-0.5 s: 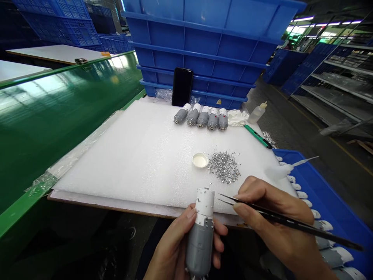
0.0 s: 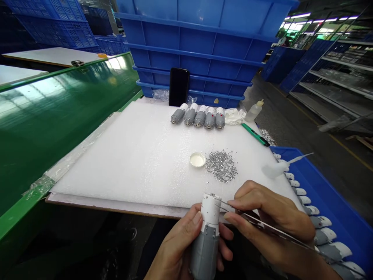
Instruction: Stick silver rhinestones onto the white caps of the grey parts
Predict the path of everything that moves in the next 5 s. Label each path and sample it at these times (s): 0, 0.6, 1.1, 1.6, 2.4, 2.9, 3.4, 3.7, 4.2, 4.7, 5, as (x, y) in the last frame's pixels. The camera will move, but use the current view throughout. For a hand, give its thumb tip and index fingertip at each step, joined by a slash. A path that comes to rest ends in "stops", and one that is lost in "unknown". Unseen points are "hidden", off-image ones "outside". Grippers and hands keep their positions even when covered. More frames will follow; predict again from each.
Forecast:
black metal tweezers: (283, 234) (279, 235) (262, 242) (292, 219) (261, 186) (265, 192) (248, 247) (275, 245) (268, 230) (263, 202) (229, 154)
grey part with white cap: (207, 236) (207, 238) (209, 236) (203, 229) (198, 227) (191, 223) (192, 213) (191, 212) (190, 212) (188, 213) (191, 221)
left hand: (204, 211)/(224, 224) (206, 211)/(218, 213) (213, 203)/(218, 219) (206, 201)/(213, 205) (208, 211)/(209, 199) (212, 210)/(206, 205) (208, 203)/(204, 194) (206, 204)/(206, 195) (207, 206)/(207, 197) (200, 202)/(206, 199) (196, 210)/(203, 203)
right hand: (230, 214)/(233, 215) (227, 216)/(227, 220) (229, 221)/(224, 231) (239, 196)/(246, 205) (230, 176)/(240, 191) (232, 180)/(241, 194) (225, 228)/(221, 230) (223, 222)/(226, 229) (221, 222)/(228, 230) (220, 193)/(233, 208) (204, 157)/(215, 166)

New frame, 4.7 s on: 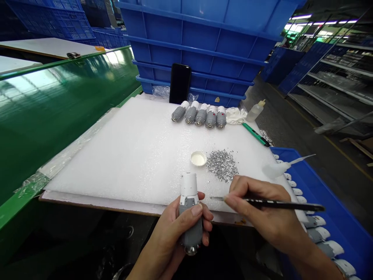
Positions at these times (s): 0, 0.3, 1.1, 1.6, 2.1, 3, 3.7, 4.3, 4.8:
black metal tweezers: (268, 203) (232, 154) (248, 163) (276, 207) (276, 206) (276, 215) (286, 224) (287, 224) (268, 238)
grey part with white cap: (190, 213) (193, 221) (193, 228) (205, 225) (206, 225) (203, 225) (204, 233) (206, 234) (202, 232)
left hand: (202, 202)/(208, 199) (199, 210)/(205, 202) (192, 214)/(207, 208) (203, 215)/(213, 204) (207, 218)/(216, 207) (209, 225)/(211, 205) (197, 204)/(234, 257) (196, 209)/(228, 262) (195, 209)/(221, 250)
right hand: (224, 193)/(236, 208) (207, 156)/(217, 165) (212, 157)/(226, 171) (225, 186)/(235, 207) (226, 187)/(237, 209) (226, 191)/(236, 215) (234, 204)/(240, 208) (234, 205)/(239, 213) (229, 205)/(230, 215)

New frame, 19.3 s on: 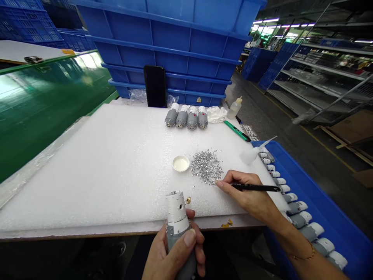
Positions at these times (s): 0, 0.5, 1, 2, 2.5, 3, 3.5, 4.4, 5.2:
black metal tweezers: (249, 187) (249, 195) (247, 201) (246, 252) (244, 203) (248, 216) (241, 256) (231, 259) (204, 156)
grey part with white cap: hidden hidden (179, 236) (169, 235) (152, 241) (134, 248) (170, 223) (169, 232) (156, 235)
right hand: (217, 181)/(226, 192) (217, 187)/(223, 195) (218, 188)/(224, 197) (217, 239)/(215, 235) (216, 191)/(219, 198) (215, 198)/(218, 206) (205, 231)/(197, 237) (201, 236)/(193, 239) (178, 164)/(190, 170)

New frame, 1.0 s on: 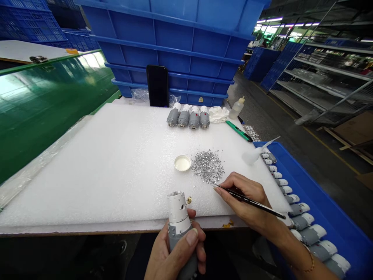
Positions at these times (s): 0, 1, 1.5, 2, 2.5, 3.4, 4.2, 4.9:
black metal tweezers: (249, 201) (248, 253) (246, 204) (250, 216) (243, 257) (233, 259) (206, 156) (206, 157)
grey part with white cap: (181, 235) (171, 233) (154, 239) (136, 246) (172, 222) (171, 231) (158, 234) (156, 236)
left hand: (200, 226)/(194, 214) (187, 223)/(177, 213) unknown
right hand: (219, 188)/(225, 197) (219, 239)/(217, 235) (218, 191)/(221, 198) (217, 198)/(219, 206) (207, 231)/(199, 236) (203, 236)/(195, 238) (180, 164)/(192, 170) (180, 165)/(192, 171)

